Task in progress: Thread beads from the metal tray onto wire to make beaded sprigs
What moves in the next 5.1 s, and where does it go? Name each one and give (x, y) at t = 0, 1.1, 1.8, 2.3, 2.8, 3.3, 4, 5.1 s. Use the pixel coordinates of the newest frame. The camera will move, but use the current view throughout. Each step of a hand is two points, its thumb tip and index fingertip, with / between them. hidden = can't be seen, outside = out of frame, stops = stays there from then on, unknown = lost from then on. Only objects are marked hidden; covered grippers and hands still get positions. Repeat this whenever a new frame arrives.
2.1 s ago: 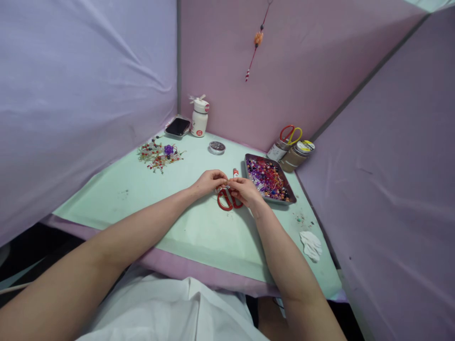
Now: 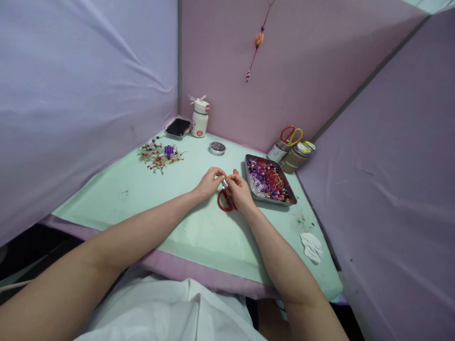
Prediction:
thin beaded wire sprig: (225, 179) (226, 178) (219, 175) (219, 177) (208, 183) (211, 186) (203, 178) (204, 174)
left hand: (223, 177)/(225, 176) (224, 176)/(226, 176) (215, 166)/(214, 166) (214, 165)/(211, 165) (204, 153)/(202, 152) (213, 167)/(215, 163) (229, 185)/(230, 183) (232, 182)/(228, 183)
right hand: (226, 178)/(228, 181) (227, 177)/(228, 180) (234, 175)/(230, 173) (228, 185)/(226, 188) (222, 183)/(222, 186) (222, 189)/(221, 189) (232, 180)/(232, 178) (262, 184)/(260, 184)

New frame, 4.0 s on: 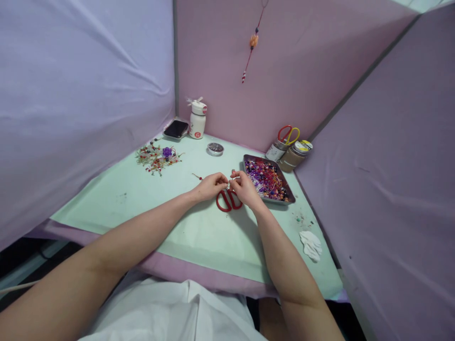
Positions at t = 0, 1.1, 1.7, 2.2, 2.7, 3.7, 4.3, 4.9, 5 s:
left hand: (227, 185)/(229, 184) (230, 182)/(227, 184) (230, 182)/(227, 184) (231, 182)/(227, 184) (230, 177)/(226, 180) (230, 179)/(227, 181) (229, 178)/(225, 181) (230, 172)/(226, 175) (230, 172)/(227, 175)
right hand: (230, 180)/(230, 178) (261, 184)/(258, 184) (257, 188)/(255, 188) (257, 189)/(255, 190) (260, 171)/(256, 169) (258, 183)/(255, 184) (265, 174)/(261, 174) (232, 175)/(232, 173) (232, 175)/(231, 173)

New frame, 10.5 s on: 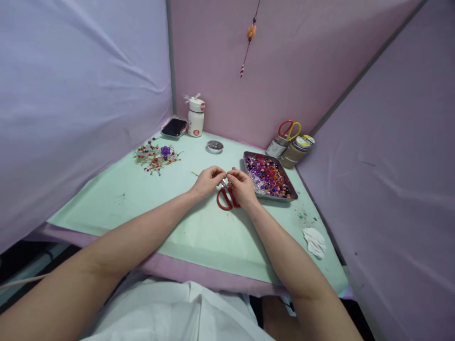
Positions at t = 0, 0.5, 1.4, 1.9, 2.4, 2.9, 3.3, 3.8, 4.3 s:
thin beaded wire sprig: (196, 174) (195, 174) (196, 175) (224, 175) (215, 177) (214, 182) (215, 185) (220, 186) (225, 185)
left hand: (226, 174)/(226, 175) (227, 174)/(226, 175) (228, 173)/(227, 178) (224, 175)/(224, 177) (211, 182)/(217, 177) (219, 180)/(219, 181) (222, 182)/(222, 182) (224, 183)/(223, 184) (226, 184)/(225, 184)
right hand: (228, 175)/(228, 174) (228, 175)/(228, 173) (228, 175)/(228, 174) (232, 172)/(232, 174) (238, 169)/(238, 171) (238, 171)/(238, 168) (230, 178)/(223, 174) (225, 180)/(221, 181) (229, 177)/(226, 178)

